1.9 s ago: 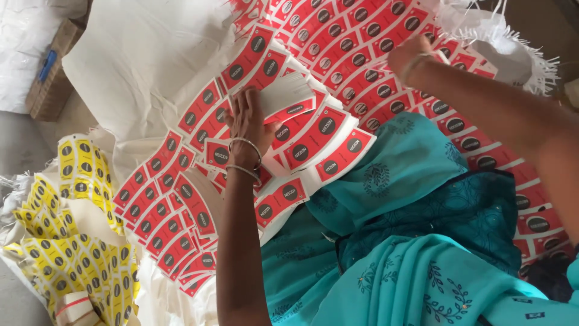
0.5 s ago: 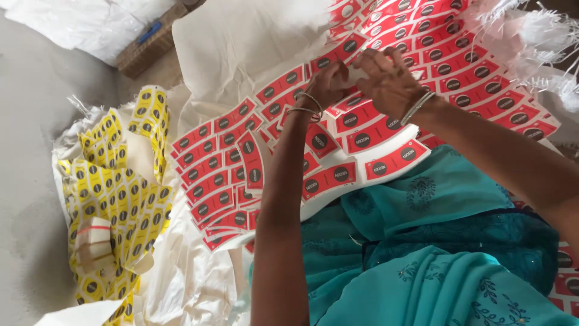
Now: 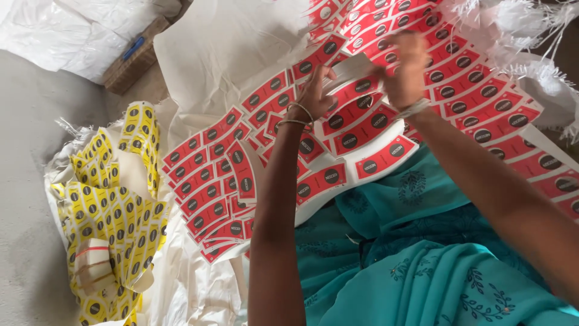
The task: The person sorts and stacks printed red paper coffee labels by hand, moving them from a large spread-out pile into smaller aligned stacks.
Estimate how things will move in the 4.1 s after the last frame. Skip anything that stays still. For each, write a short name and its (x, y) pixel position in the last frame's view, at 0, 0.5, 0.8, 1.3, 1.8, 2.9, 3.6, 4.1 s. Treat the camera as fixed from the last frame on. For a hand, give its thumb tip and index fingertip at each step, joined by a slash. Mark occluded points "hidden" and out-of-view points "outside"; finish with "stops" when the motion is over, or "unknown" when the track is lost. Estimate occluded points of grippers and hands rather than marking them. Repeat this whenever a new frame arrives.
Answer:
stack of red coffee labels: (349, 81) (351, 81) (347, 84) (351, 70) (360, 66) (363, 204) (349, 90) (346, 84)
left hand: (333, 97)/(331, 76) (332, 99)/(329, 77) (329, 99)/(325, 77) (337, 86)/(318, 66) (352, 87)/(335, 79) (373, 211)/(353, 159) (308, 166)/(299, 155) (306, 174)/(294, 161)
right hand: (364, 77)/(376, 58) (415, 85)/(422, 88) (482, 82)/(492, 58) (399, 84)/(405, 75) (451, 62)/(454, 59) (358, 194)/(345, 146) (366, 88)/(356, 68) (368, 79)/(349, 61)

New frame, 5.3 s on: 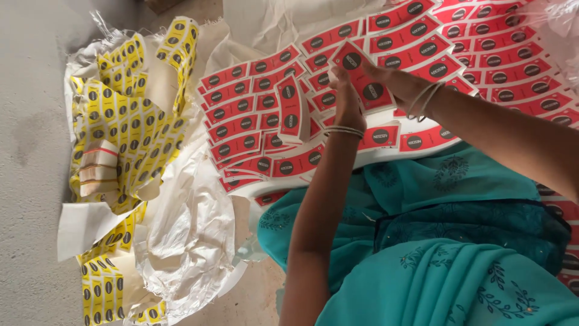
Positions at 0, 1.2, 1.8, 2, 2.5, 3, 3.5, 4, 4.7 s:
stack of red coffee labels: (362, 78) (353, 80) (337, 100) (337, 102) (347, 92) (375, 78) (370, 89) (378, 81) (374, 82)
left hand: (335, 64)/(339, 80) (348, 63)/(353, 71) (330, 88)/(339, 88) (333, 90)/(337, 87) (347, 79)/(354, 80) (308, 105)/(311, 93) (322, 83)/(333, 74) (380, 129)/(332, 64) (357, 131)/(318, 80)
right hand: (367, 62)/(365, 69) (376, 61)/(376, 74) (359, 59)/(359, 94) (349, 76)/(357, 79) (357, 74)/(353, 85) (393, 122)/(376, 58) (389, 135)/(363, 72) (389, 122)/(375, 58) (395, 120)/(370, 62)

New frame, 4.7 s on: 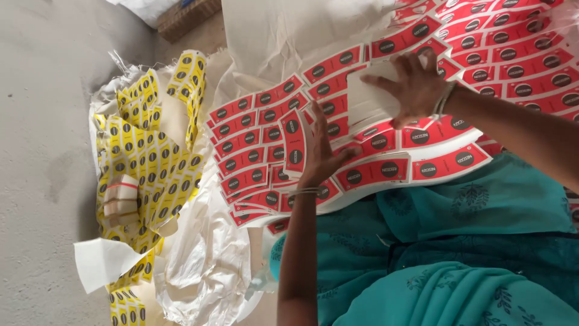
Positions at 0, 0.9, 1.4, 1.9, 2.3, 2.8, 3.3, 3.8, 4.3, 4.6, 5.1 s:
stack of red coffee labels: (373, 98) (391, 109) (409, 161) (397, 180) (398, 187) (379, 191) (361, 195) (405, 190) (387, 202) (399, 219) (403, 195)
red rubber band: hidden hidden hidden hidden hidden outside outside (499, 151) (449, 147) (436, 137) (437, 151)
left hand: (358, 151)/(315, 104) (385, 155)/(361, 132) (385, 192)/(400, 186) (386, 199)/(394, 191) (385, 212)/(390, 204) (370, 237)/(374, 232) (361, 251)/(366, 250) (400, 247)/(404, 243) (399, 212)/(400, 204) (395, 209)/(396, 199) (405, 197)/(404, 182)
right hand: (399, 133)/(367, 78) (394, 158)/(403, 80) (417, 198)/(445, 121) outside outside outside outside (504, 154)/(507, 149) (456, 149)/(457, 142) (433, 146)/(439, 136) (431, 155)/(435, 145)

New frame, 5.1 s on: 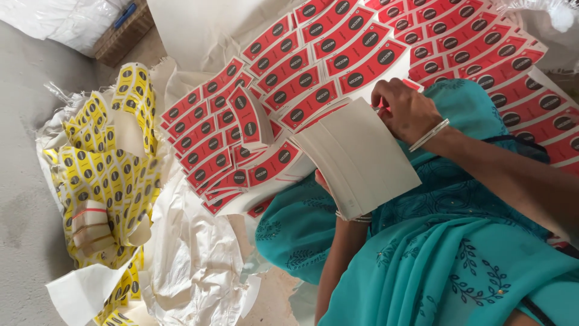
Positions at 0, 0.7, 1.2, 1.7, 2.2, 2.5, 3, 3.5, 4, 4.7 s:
stack of red coffee labels: (356, 158) (348, 163) (346, 169) (348, 165) (350, 168) (342, 162) (354, 166) (342, 163) (348, 174) (375, 183)
red rubber band: (380, 109) (388, 115) (383, 121) (380, 124) (379, 124) (376, 122) (378, 115) (389, 118) (377, 89) (368, 186)
left hand: (358, 159)/(355, 145) (356, 157)/(354, 138) (363, 160)/(362, 136) (357, 155)/(353, 129) (367, 165)/(366, 134) (358, 159)/(356, 127) (359, 156)/(355, 123) (368, 167)/(368, 129) (353, 165)/(351, 129) (360, 163)/(376, 161)
right hand: (376, 114)/(377, 102) (390, 121)/(394, 111) (385, 124)/(389, 115) (386, 124)/(387, 116) (384, 130)/(382, 118) (384, 125)/(383, 118) (386, 123)/(379, 113) (395, 118)/(391, 119) (379, 114)/(362, 86) (398, 195)/(349, 195)

